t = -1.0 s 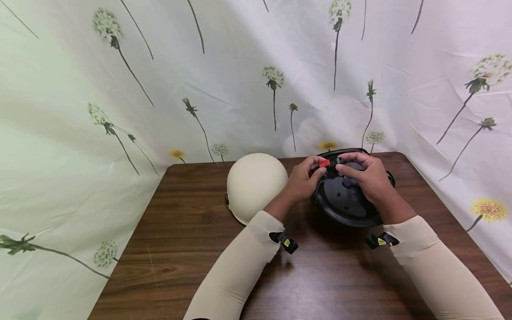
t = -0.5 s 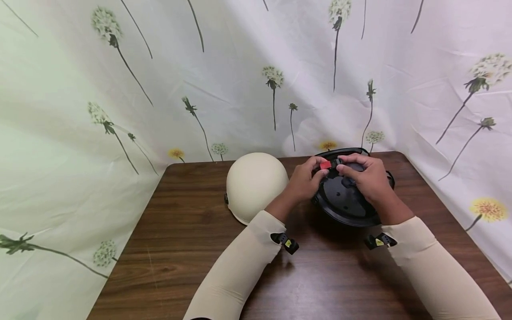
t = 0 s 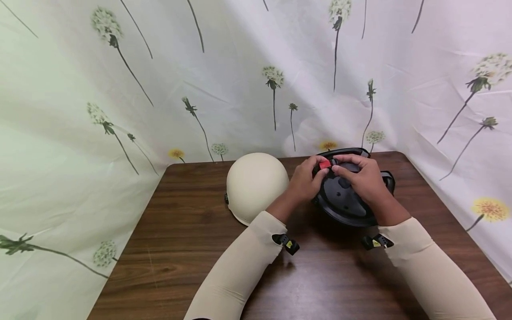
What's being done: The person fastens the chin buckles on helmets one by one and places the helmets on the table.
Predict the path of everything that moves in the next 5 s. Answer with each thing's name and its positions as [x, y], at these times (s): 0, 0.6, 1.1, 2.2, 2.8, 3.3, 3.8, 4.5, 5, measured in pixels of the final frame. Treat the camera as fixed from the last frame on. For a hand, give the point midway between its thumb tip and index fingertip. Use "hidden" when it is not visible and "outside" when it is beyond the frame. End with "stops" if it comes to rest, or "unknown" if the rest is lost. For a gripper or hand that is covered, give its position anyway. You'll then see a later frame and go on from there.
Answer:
black helmet: [352, 188] [352, 188] [352, 188] [350, 189] [348, 190] [348, 186] [347, 180] [344, 177] [346, 173]
left hand: [316, 165] [318, 166] [319, 167] [313, 181] [308, 184] [305, 182] [309, 183] [318, 195] [320, 195]
right hand: [323, 162] [326, 163] [333, 162] [366, 174] [370, 177] [372, 176] [372, 178] [363, 177] [361, 181]

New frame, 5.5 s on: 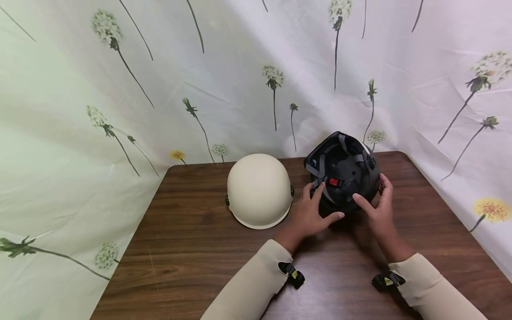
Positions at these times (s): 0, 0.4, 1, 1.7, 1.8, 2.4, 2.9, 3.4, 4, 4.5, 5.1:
left hand: [322, 196] [322, 197] [321, 195] [322, 198] [323, 198] [318, 186] [319, 146] [319, 146] [314, 151] [313, 162] [312, 168]
right hand: [358, 182] [355, 185] [351, 188] [358, 189] [360, 190] [365, 187] [360, 188] [354, 187] [355, 186] [353, 190] [343, 192]

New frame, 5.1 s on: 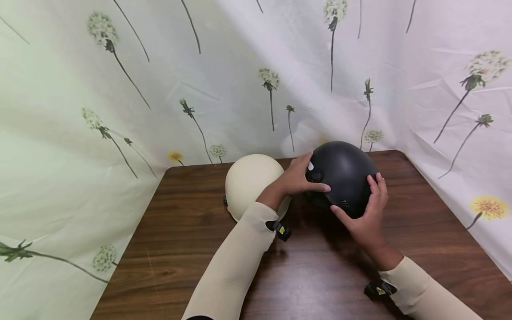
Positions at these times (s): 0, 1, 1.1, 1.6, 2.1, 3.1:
black helmet: [342, 179] [340, 183] [337, 190] [335, 190] [331, 190] hidden

